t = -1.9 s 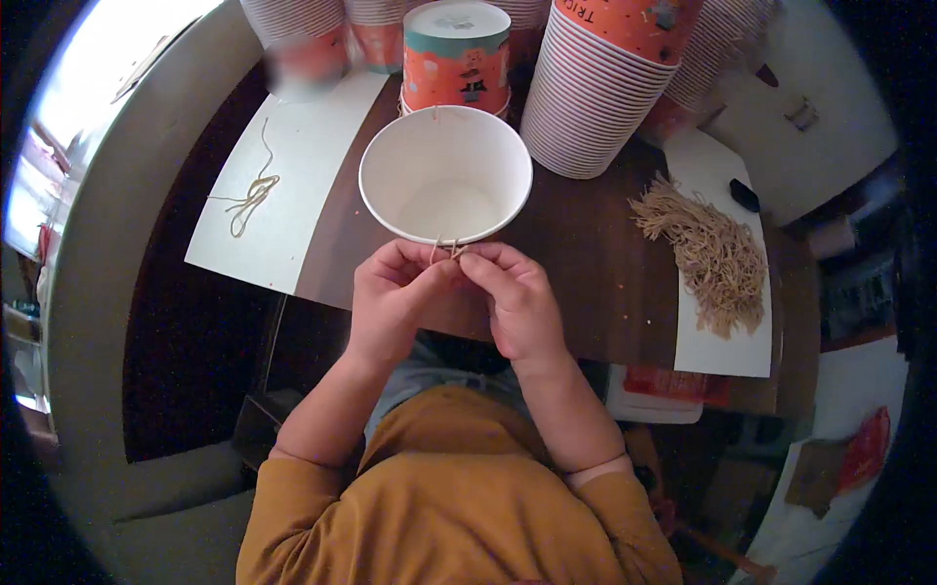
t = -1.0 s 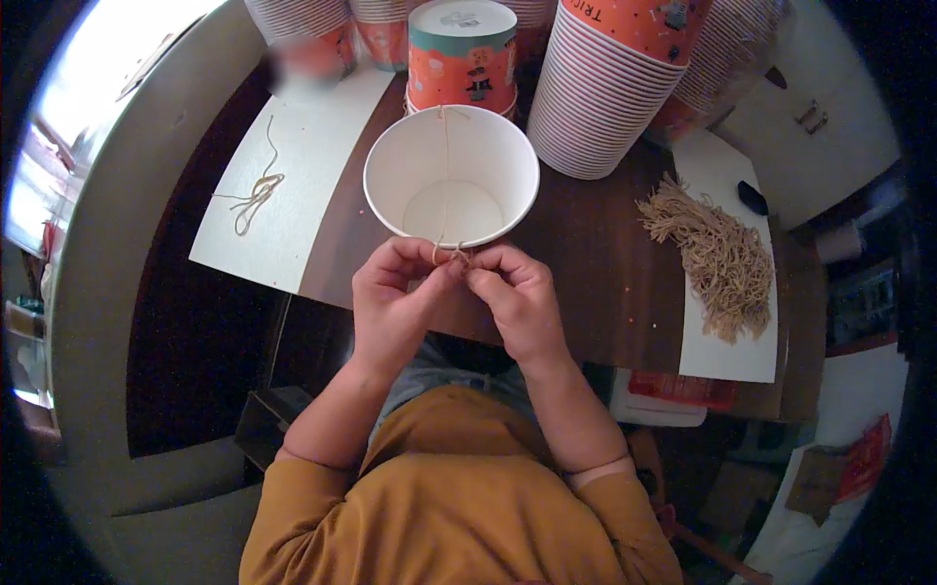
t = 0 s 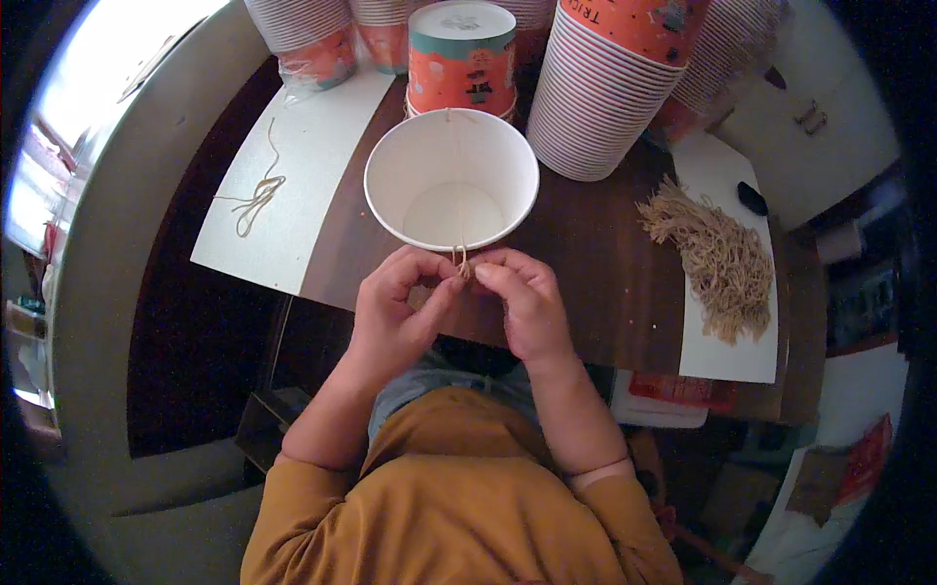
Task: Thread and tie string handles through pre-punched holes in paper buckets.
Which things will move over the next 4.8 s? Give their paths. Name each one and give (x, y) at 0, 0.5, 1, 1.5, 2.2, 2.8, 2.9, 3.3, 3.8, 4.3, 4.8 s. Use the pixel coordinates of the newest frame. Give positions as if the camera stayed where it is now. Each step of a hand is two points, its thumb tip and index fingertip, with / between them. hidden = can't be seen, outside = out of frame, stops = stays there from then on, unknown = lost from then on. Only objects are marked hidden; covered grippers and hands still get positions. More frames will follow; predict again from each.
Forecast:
orange Halloween paper bucket: (451, 180) (431, 181) (430, 180) (462, 195) (459, 186) (467, 184) (472, 186) (485, 210) (403, 40) (485, 60) (469, 54)
orange Halloween paper bucket: (634, 25) (634, 25) (634, 25) (634, 25) (634, 25) (634, 25) (634, 25) (634, 25) (634, 25) (634, 25) outside
tan twine string: (463, 265) (438, 265) (441, 262) (439, 281) (439, 261) (464, 263) (470, 272) (450, 306) hidden hidden hidden
left hand: (457, 282)/(451, 274) (428, 283)/(424, 278) (428, 278)/(426, 271) (438, 313)/(432, 306) (445, 294)/(428, 265) (452, 270)/(448, 258) (450, 276)/(440, 263) (421, 312)/(408, 313) (286, 62)/(309, 31) (459, 61)/(407, 12) (516, 89)/(453, 24)
right hand: (480, 267)/(468, 267) (476, 248)/(459, 253) (475, 271)/(490, 246) (454, 303)/(460, 284) (472, 268)/(475, 257) (488, 260)/(492, 256) (495, 265)/(498, 256) (553, 177)/(574, 138) (511, 52)/outside (512, 37)/(514, 37) outside

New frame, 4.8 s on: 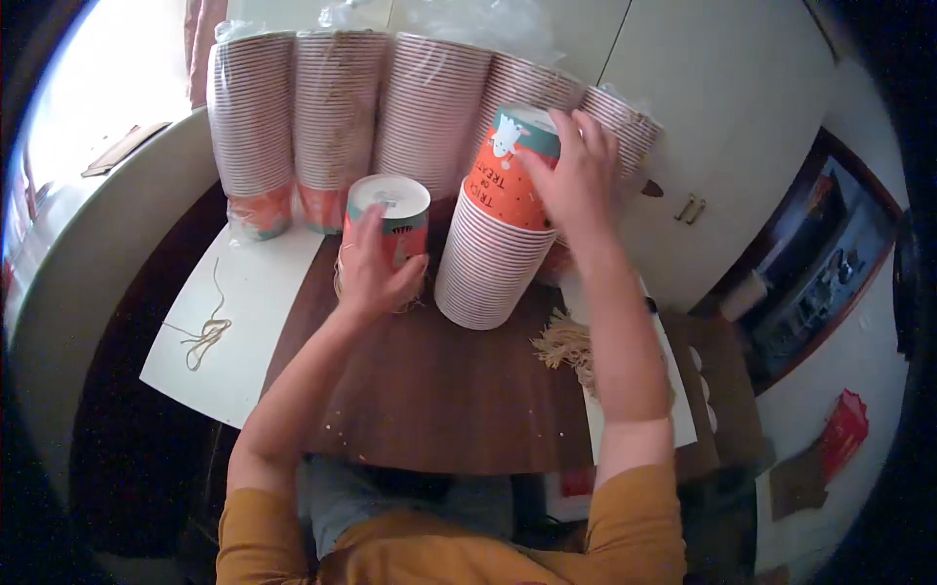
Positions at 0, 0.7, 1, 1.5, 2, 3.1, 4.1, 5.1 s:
orange Halloween paper bucket: (518, 168) (545, 120) (701, 101) (454, 367) (431, 376) (445, 394) (445, 394) (429, 376)
tan twine string: hidden hidden hidden hidden hidden (576, 325) (461, 358) (437, 392)
left hand: (424, 261)/(377, 204) (514, 248)/(458, 183) (511, 251)/(466, 185) (413, 422)/(416, 412) (377, 431)/(385, 409) (499, 361)/(498, 369) (466, 361)/(452, 379) (399, 443)/(389, 423)
right hand: (528, 149)/(559, 118) (571, 70)/(585, 72) (774, 114)/(776, 120) (574, 391)/(571, 389) (599, 331)/(606, 327) (646, 267)/(636, 292) (466, 376)/(447, 331) (431, 416)/(433, 414)

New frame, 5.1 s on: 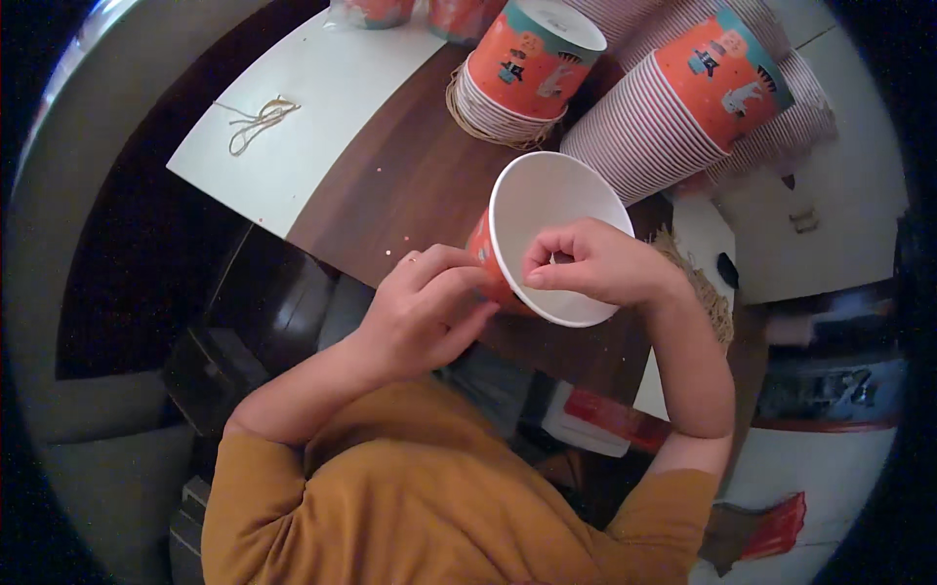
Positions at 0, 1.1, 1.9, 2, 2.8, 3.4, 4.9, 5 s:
orange Halloween paper bucket: (549, 237) (554, 238) (553, 238) (553, 238) (556, 248) (559, 242) (462, 181) (461, 182)
tan twine string: (550, 260) (547, 262) (551, 266) (509, 291) (515, 332) (490, 310) (459, 279) (457, 278)
left hand: (482, 307)/(486, 279) (501, 302)/(497, 280) (496, 301)/(497, 290) (490, 304)/(491, 293) (498, 327)/(520, 310) (473, 316)/(494, 308) (439, 288)/(444, 276) (440, 287)/(445, 275)
right hand: (534, 287)/(533, 285) (537, 290)/(537, 287) (533, 291)/(528, 284) (542, 291)/(537, 284) (509, 353)/(521, 346) (528, 324)/(525, 304) (479, 277)/(463, 265) (477, 277)/(461, 266)

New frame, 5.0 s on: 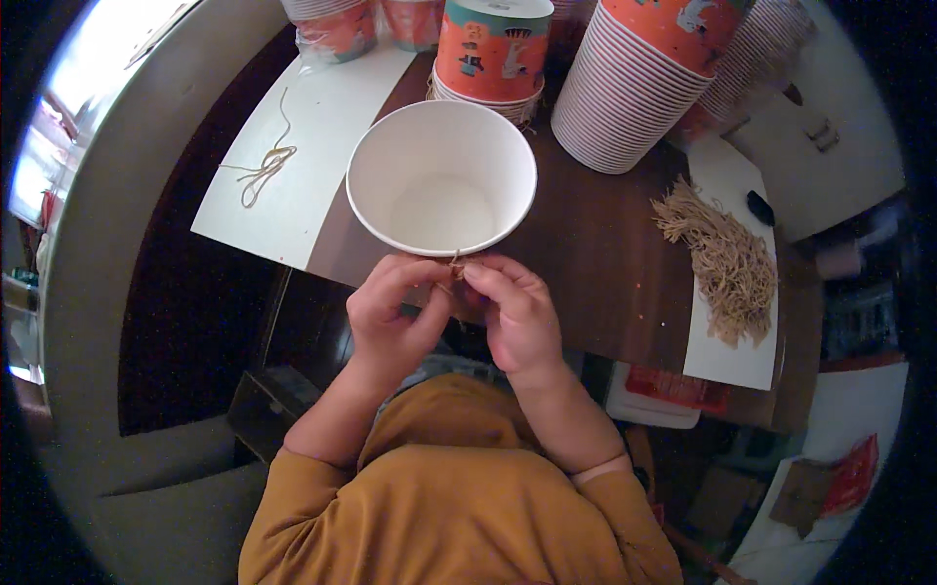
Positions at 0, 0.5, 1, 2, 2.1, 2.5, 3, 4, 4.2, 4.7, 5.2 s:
orange Halloween paper bucket: (442, 180) (445, 178) (442, 176) (459, 172) (459, 172) (453, 171) (456, 172) (430, 166) (433, 159) (431, 161) (437, 187)
tan twine string: (455, 272) (459, 262) (457, 266) (458, 267) (457, 267) (453, 264) (457, 268) (464, 244) (471, 234) (476, 243) (462, 290)
left hand: (443, 284)/(442, 271) (449, 275)/(448, 269) (441, 285)/(439, 277) (450, 281)/(444, 270) (449, 281)/(443, 270) (445, 282)/(440, 272) (446, 282)/(442, 273) (428, 291)/(425, 260) (465, 268)/(448, 236) (469, 269)/(468, 268) (472, 328)/(470, 319)
right hand: (475, 267)/(458, 260) (471, 266)/(463, 264) (472, 263)/(460, 262) (471, 269)/(467, 264) (469, 269)/(464, 265) (463, 270)/(459, 266) (469, 257)/(452, 260) (485, 232)/(465, 242) (488, 236)/(473, 240) (504, 245)/(512, 218) (462, 303)/(460, 282)

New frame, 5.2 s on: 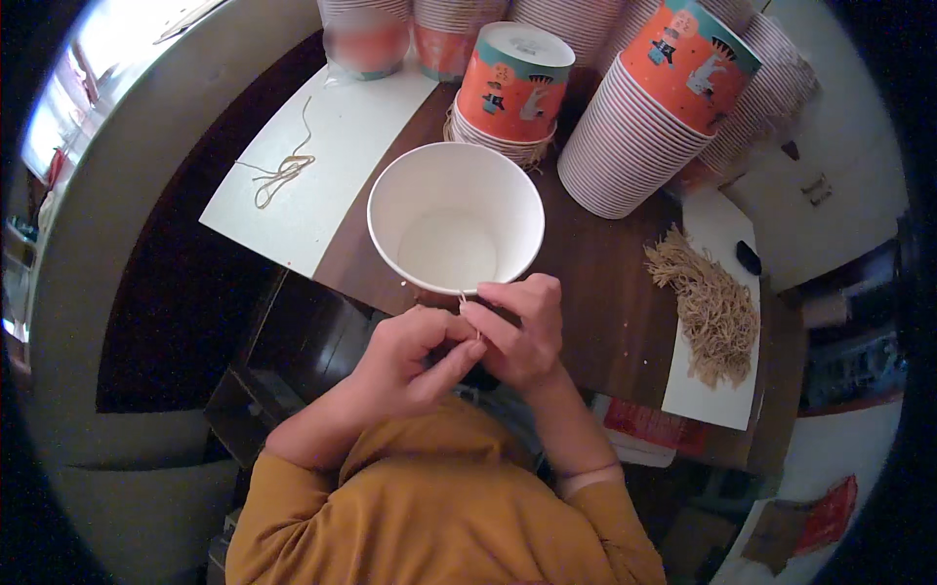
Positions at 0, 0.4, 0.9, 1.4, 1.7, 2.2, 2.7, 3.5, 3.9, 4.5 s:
orange Halloween paper bucket: (455, 218) (434, 242) (485, 235) (484, 240) (484, 240) (484, 240) (484, 240) (509, 268) (492, 270) (477, 273)
tan twine string: (468, 314) (477, 366) (459, 324) (551, 173) (523, 189) (483, 173) (500, 227) (463, 315) (590, 313) (577, 286)
left hand: (474, 349)/(472, 341) (464, 406)/(467, 404) (380, 356)/(383, 381) (505, 190)/(492, 211) (416, 214)/(408, 236) (485, 185)/(468, 201) (385, 216)/(389, 211) (403, 317)/(417, 302) (404, 328)/(412, 314) (385, 329)/(389, 319)
right hand: (466, 326)/(469, 307) (464, 330)/(469, 322) (567, 274)/(567, 259) (618, 175)/(599, 189) (635, 169)/(624, 186) (453, 194)/(453, 140) (464, 237)/(468, 239) (479, 308)/(481, 303) (528, 412)/(533, 396) (501, 398)/(502, 371)

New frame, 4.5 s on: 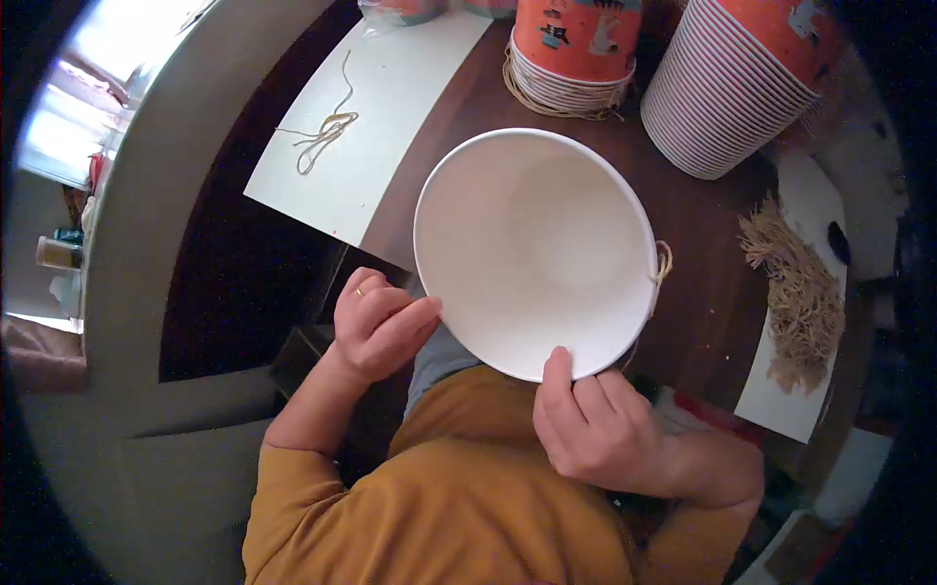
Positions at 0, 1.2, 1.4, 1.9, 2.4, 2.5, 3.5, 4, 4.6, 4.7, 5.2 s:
orange Halloween paper bucket: (536, 254) (631, 215) (629, 204) (643, 212) (637, 224) (625, 229) (593, 247) (569, 261) (387, 75) (277, 57) (415, 103)
tan twine string: (662, 271) (643, 330) (731, 270) (722, 260) (712, 249) (716, 237) (694, 315) (628, 370) (589, 325) (573, 333) (589, 362)
left hand: (433, 309)/(433, 302) (514, 331)/(505, 313) (561, 283)/(546, 248) (625, 304)/(634, 271) (607, 264)/(626, 235) (596, 240)/(607, 221) (497, 295)/(500, 290) (480, 255)/(473, 215) (336, 189)/(302, 127) (276, 189)/(242, 125) (411, 302)/(298, 131)
right hand: (558, 402)/(562, 370) (653, 332)/(658, 324) (716, 293)/(713, 289) (739, 309)/(734, 304) (693, 327)/(691, 323) (701, 312)/(695, 309) (648, 371)/(651, 367) (561, 407)/(558, 387) (497, 347)/(479, 325) (463, 351)/(439, 327) (506, 367)/(476, 345)

